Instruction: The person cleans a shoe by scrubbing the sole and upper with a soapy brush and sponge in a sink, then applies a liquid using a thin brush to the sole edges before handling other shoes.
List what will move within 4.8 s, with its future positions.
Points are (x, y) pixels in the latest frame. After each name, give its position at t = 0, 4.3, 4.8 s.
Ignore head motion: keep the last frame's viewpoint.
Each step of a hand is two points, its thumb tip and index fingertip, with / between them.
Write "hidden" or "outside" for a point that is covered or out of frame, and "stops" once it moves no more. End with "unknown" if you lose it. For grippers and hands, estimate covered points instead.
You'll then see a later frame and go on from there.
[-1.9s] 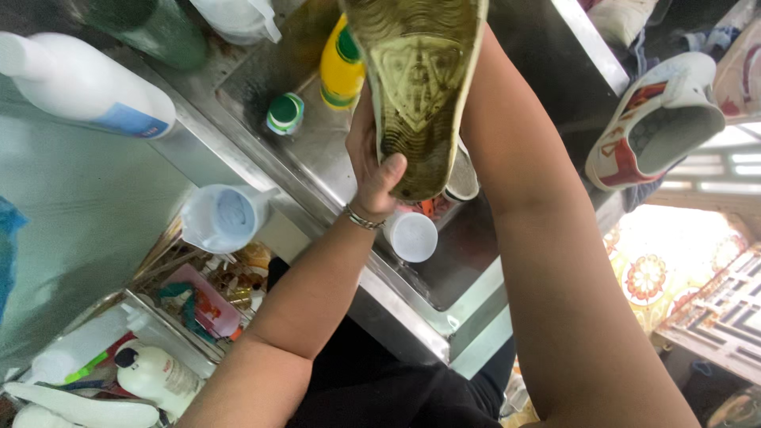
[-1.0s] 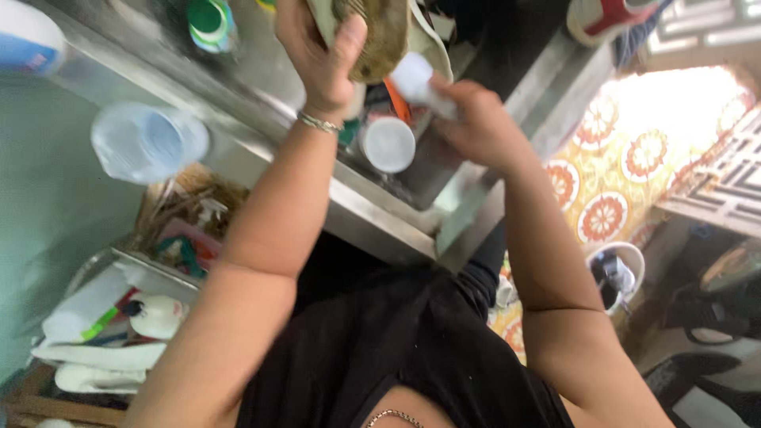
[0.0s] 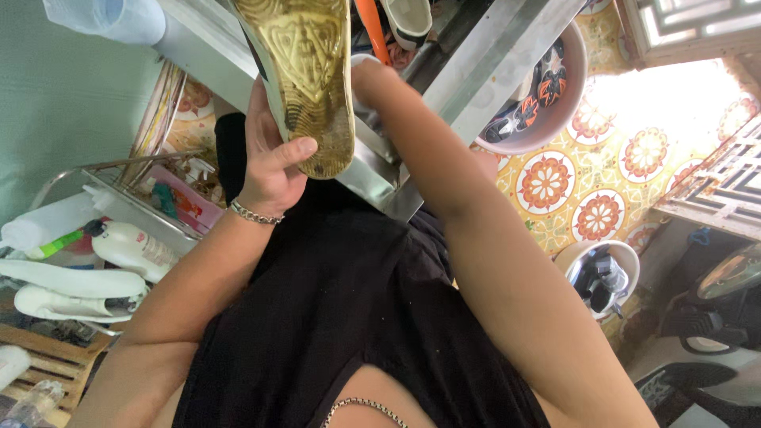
white sneaker with striped sides and red heel: (303, 65) hidden (346, 61)
pale blue scrub brush: hidden (385, 73) (401, 69)
right hand: (354, 88)/(354, 81) (389, 113)/(416, 73) (395, 95)/(423, 52)

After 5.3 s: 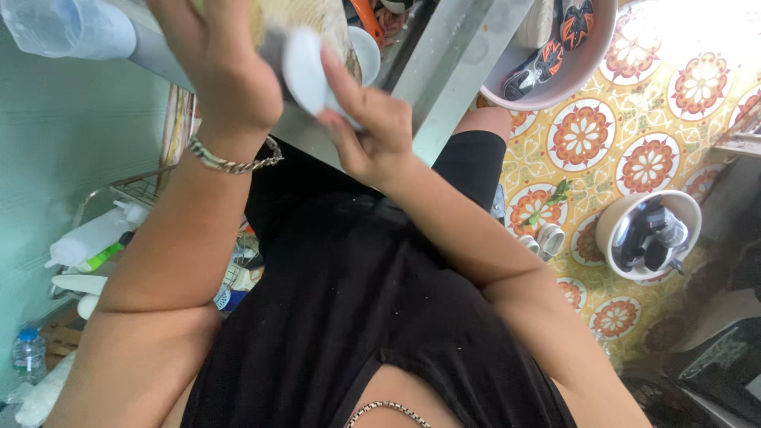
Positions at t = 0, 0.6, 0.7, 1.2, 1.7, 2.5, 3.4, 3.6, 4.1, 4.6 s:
white sneaker with striped sides and red heel: (297, 18) (257, 72) (250, 82) (267, 132) (278, 139) (283, 135) (282, 140) (278, 140) (277, 139) (298, 118)
pale blue scrub brush: (309, 75) (319, 64) (329, 85) (320, 76) (344, 57) (299, 135) (313, 116) (308, 84) (336, 66) (301, 146)
left hand: (253, 5)/outside (236, 59)/(183, 40) (234, 82)/(173, 63) (248, 186)/(217, 137) (265, 203)/(234, 146) (258, 193)/(237, 153) (263, 197)/(250, 153) (264, 194)/(243, 149) (266, 198)/(242, 150) (287, 198)/(254, 141)
right hand: (331, 105)/(340, 57) (347, 103)/(354, 60) (349, 106)/(357, 63) (338, 118)/(337, 73) (353, 85)/(350, 52) (345, 127)/(339, 92) (340, 142)/(323, 100) (341, 126)/(323, 96) (346, 97)/(334, 64) (333, 155)/(317, 112)

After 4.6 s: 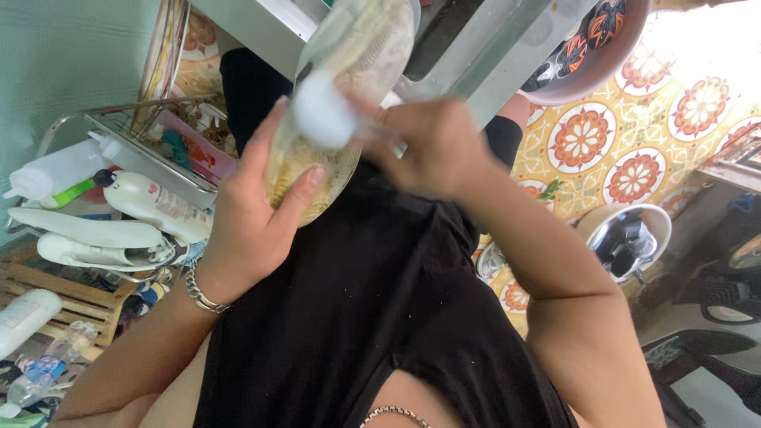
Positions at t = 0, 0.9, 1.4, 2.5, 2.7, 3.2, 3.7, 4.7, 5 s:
white sneaker with striped sides and red heel: (339, 83) (351, 91) (355, 98) (338, 94) (321, 93) (331, 76) (328, 80) (276, 36) (272, 35)
pale blue scrub brush: (331, 114) (380, 114) (408, 75) (422, 28) (381, 32) (324, 102) (320, 95) hidden hidden
left hand: (316, 176)/(283, 104) (326, 186)/(307, 110) (326, 191)/(312, 116) (314, 167)/(289, 100) (292, 156)/(285, 113) (303, 145)/(280, 91) (322, 155)/(286, 83) (280, 130)/(247, 61) (270, 122)/(238, 61)
right hand: (364, 128)/(355, 76) (408, 119)/(412, 67) (441, 81)/(448, 33) (416, 68)/(418, 15) (395, 66)/(397, 17) (370, 145)/(359, 105) (376, 129)/(381, 116) outside (394, 23)/(397, 17)

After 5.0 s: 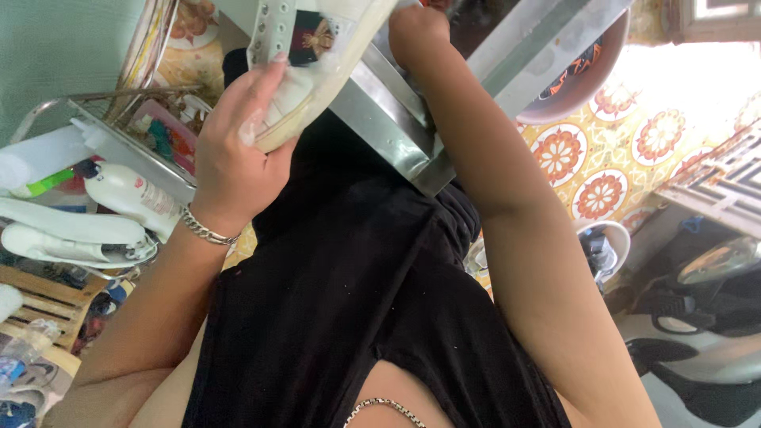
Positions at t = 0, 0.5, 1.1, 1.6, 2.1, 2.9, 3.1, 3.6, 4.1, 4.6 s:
white sneaker with striped sides and red heel: (315, 42) (355, 73) (400, 58) (384, 69) (388, 57) (467, 37) (475, 33) (465, 23) (409, 70) (312, 76)
pale blue scrub brush: hidden (510, 26) (430, 91) (416, 99) (438, 81) (522, 75) (470, 98) (456, 88) (441, 90) (369, 89)
left hand: (298, 122)/(283, 62) (320, 147)/(312, 87) (374, 81)/(405, 16) (380, 95)/(433, 33) (390, 96)/(440, 38) (458, 87)/outside (465, 88)/outside (473, 71)/outside (413, 116)/(388, 33) (324, 134)/(270, 96)
right hand: (405, 40)/(408, 35) (496, 54)/(513, 17) (428, 120)/(448, 90) (434, 120)/(457, 94) (454, 109)/(479, 83) (506, 111)/(534, 83) (484, 120)/(518, 89) (473, 113)/(505, 87) (435, 124)/(455, 91) (367, 129)/(376, 90)

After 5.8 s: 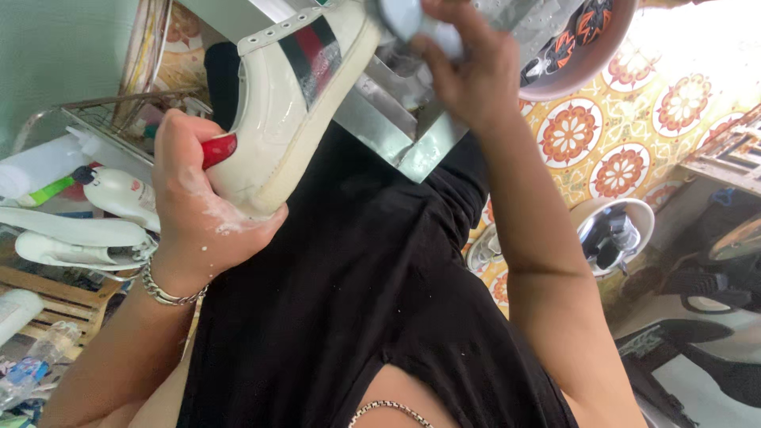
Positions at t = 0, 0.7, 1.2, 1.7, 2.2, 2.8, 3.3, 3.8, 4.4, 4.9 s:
white sneaker with striped sides and red heel: (291, 95) (282, 89) (274, 97) (272, 84) (299, 70) (262, 23) (300, 33) (387, 47) (428, 16) (411, 15)
pale blue scrub brush: (410, 18) (404, 5) (357, 49) (383, 18) outside (454, 53) (477, 35) (510, 46) (485, 59) (423, 86)
left hand: (278, 181)/(218, 147) (264, 187)/(200, 149) (266, 194)/(199, 153) (249, 167)/(179, 112) (289, 115)/(226, 3) (377, 75)/(390, 41) (425, 67)/(432, 11) (445, 70)/(448, 20) (434, 67)/outside (426, 89)/(438, 22)
right hand: (393, 64)/(405, 23) (390, 50)/(405, 22) (381, 62)/(387, 22) outside (418, 16)/outside (460, 77)/(474, 44) (468, 78)/(500, 48) (491, 75)/(523, 38) (488, 87)/(523, 51) (445, 111)/(469, 76)

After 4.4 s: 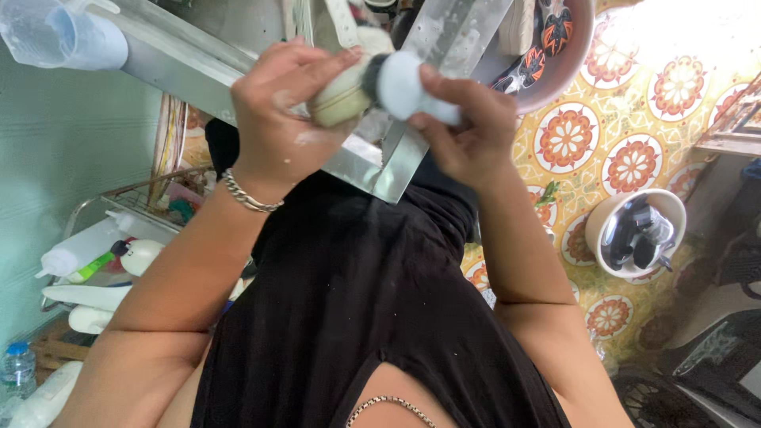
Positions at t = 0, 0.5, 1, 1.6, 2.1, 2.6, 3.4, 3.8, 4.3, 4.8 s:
white sneaker with striped sides and red heel: (345, 65) (339, 65) (335, 68) (313, 83) (297, 105) (289, 137) (302, 149) (299, 128) (286, 113) (296, 108)
pale blue scrub brush: (407, 88) (365, 118) (366, 126) (338, 153) (360, 77) (342, 75) (337, 105) (339, 93) (410, 42) hidden
left hand: (362, 102)/(355, 50) (368, 120)/(360, 67) (368, 126)/(362, 82) (316, 157)/(307, 110) (284, 180)/(275, 142) (216, 140)/(242, 142) unknown
right hand: (415, 109)/(435, 77) (388, 134)/(400, 104) (389, 155)/(394, 125) (366, 165)/(367, 132) (364, 105)/(368, 71) (354, 110)/(359, 73) (311, 146)/(321, 85) (317, 115)/(334, 75) (377, 49)/(399, 18) (357, 72)/(354, 62)

